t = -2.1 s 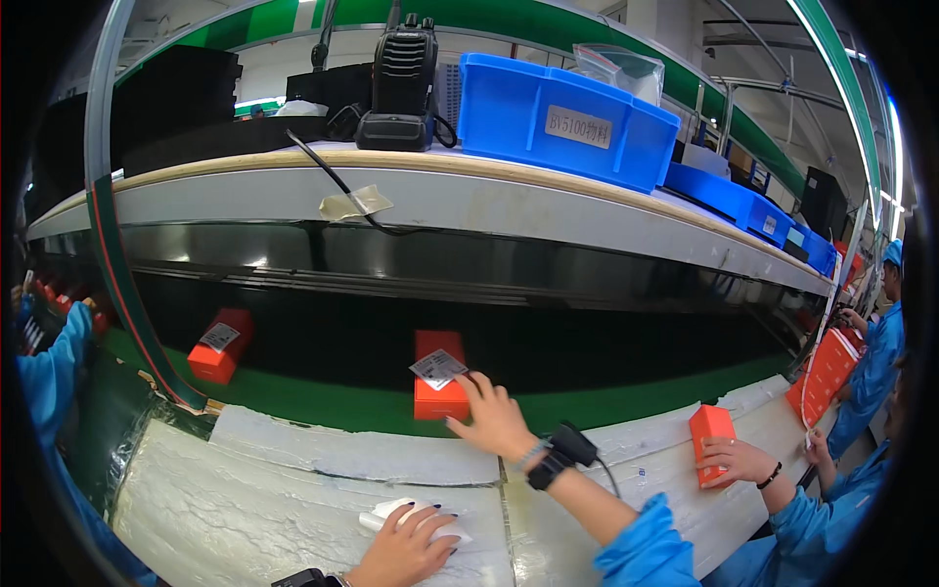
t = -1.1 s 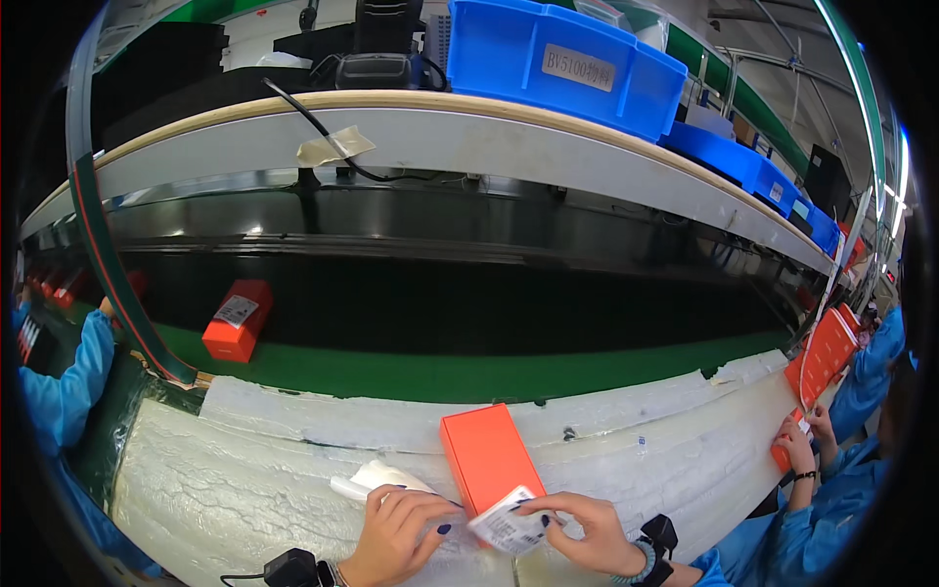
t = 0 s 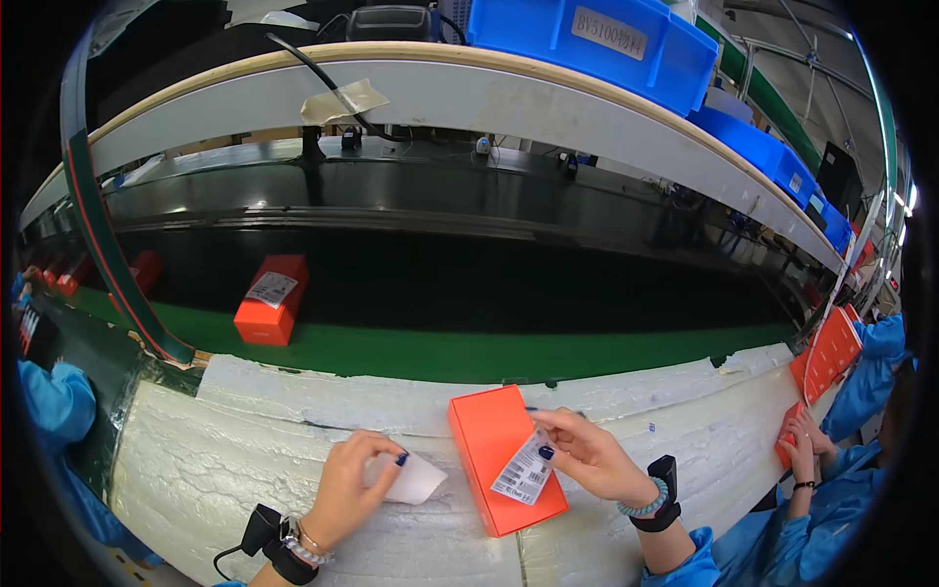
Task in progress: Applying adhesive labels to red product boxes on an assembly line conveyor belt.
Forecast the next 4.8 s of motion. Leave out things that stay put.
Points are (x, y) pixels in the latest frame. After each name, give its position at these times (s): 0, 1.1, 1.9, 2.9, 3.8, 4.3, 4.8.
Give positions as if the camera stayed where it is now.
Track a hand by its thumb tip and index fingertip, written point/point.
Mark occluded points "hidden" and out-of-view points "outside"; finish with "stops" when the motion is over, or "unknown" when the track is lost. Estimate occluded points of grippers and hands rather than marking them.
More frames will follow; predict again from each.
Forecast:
red product box: (505, 459) (505, 459) (498, 459) (733, 423) stops
red product box: (271, 299) (271, 299) (271, 299) (382, 310) (470, 441) (474, 448) (482, 458)
white barcode label: (527, 468) (515, 495) (505, 510) (745, 435) (745, 435) hidden hidden
white barcode label: (270, 289) (270, 289) (270, 289) (385, 301) (484, 453) (483, 468) (489, 484)
bunch of white backing papers: (367, 470) (367, 470) (396, 485) (368, 483) (301, 530) outside hidden
left hand: (394, 462)/(389, 452) (466, 545)/(487, 526) (434, 502)/(431, 470) (392, 475)/(375, 462) (330, 507)/(330, 521) outside outside
right hand: (549, 458)/(529, 418) (513, 475)/(490, 442) (469, 492)/(463, 467) (378, 355)/(405, 304) (484, 489)/(492, 425) (486, 490)/(493, 427) (480, 512)/(498, 446)

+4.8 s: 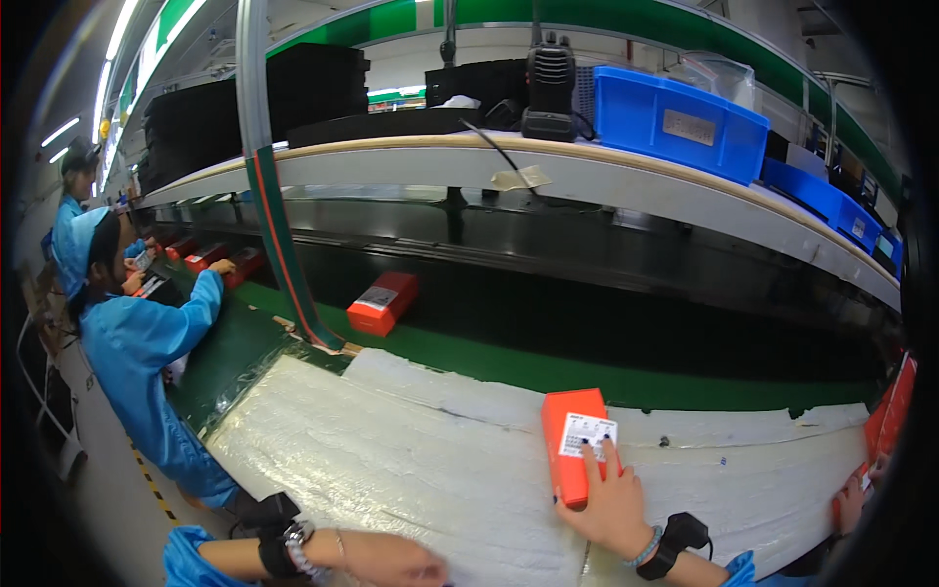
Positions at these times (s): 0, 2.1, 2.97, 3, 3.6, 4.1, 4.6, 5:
red product box: (580, 445) (575, 448) (575, 448) (575, 448) (632, 432) (824, 428) stops
red product box: (381, 304) (381, 304) (381, 304) (381, 304) (381, 304) (381, 304) (552, 323) (592, 428)
white barcode label: (588, 437) (601, 427) (591, 434) (591, 434) (630, 457) (783, 440) hidden hidden
white barcode label: (376, 296) (376, 296) (376, 296) (376, 296) (376, 296) (376, 296) (560, 317) (597, 430)
left hand: (431, 584)/(432, 582) (523, 506)/(535, 494) (533, 522)/(558, 506) (533, 522)/(558, 505) (528, 513)/(543, 496) (527, 502)/(546, 478) (529, 503)/(544, 478) (526, 471)/(529, 463)
right hand: (562, 503)/(590, 449) (592, 463)/(572, 433) (586, 464)/(567, 438) (585, 464)/(566, 438) (609, 485)/(609, 464) (584, 396)/(588, 362) (524, 363)/(552, 336) (561, 510)/(585, 468)

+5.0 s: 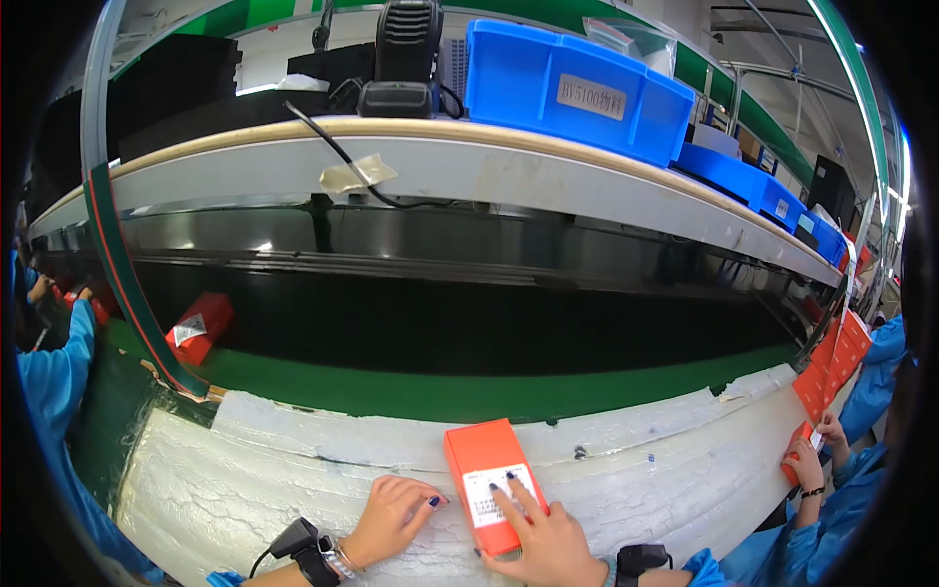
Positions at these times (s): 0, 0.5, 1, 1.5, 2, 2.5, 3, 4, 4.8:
red product box: (494, 481) (497, 487) (497, 487) (497, 487) (497, 487) (497, 487) (497, 487) (496, 487) (699, 438)
white barcode label: (500, 495) (485, 519) (463, 529) (539, 458) (524, 513) (521, 515) (520, 514) (504, 523) (711, 458)
white backing paper: hidden hidden hidden (412, 525) (419, 538) (420, 515) (419, 513) (417, 511) (423, 540)
left hand: (435, 511)/(436, 501) (451, 525)/(451, 516) (446, 528)/(450, 520) (408, 497)/(414, 496) (407, 542)/(423, 535) (448, 564)/(475, 552) (457, 573)/(489, 553) (461, 573)/(488, 554) (438, 521)/(437, 502)
right hand: (485, 551)/(500, 501) (497, 535)/(485, 502) (467, 527)/(443, 500) (550, 473)/(567, 431) (514, 496)/(485, 468) (511, 498)/(485, 478) (509, 497)/(484, 478) (499, 518)/(473, 494) (647, 459)/(639, 442)

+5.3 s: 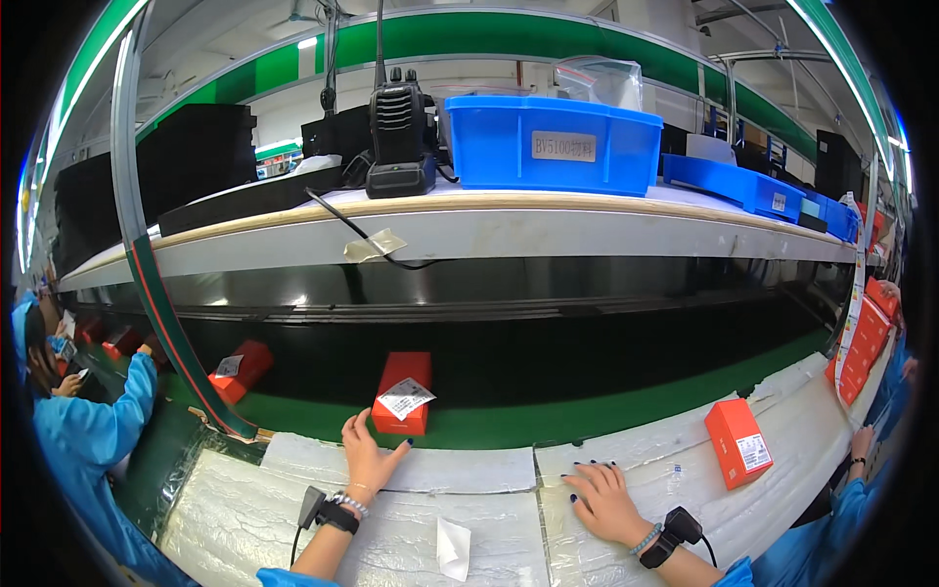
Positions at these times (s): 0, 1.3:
red product box: (402, 392) (544, 465)
white barcode label: (405, 398) (543, 503)
left hand: (404, 444)/(367, 411) (531, 541)/(516, 503)
right hand: (576, 503)/(569, 480) (565, 530)/(548, 505)

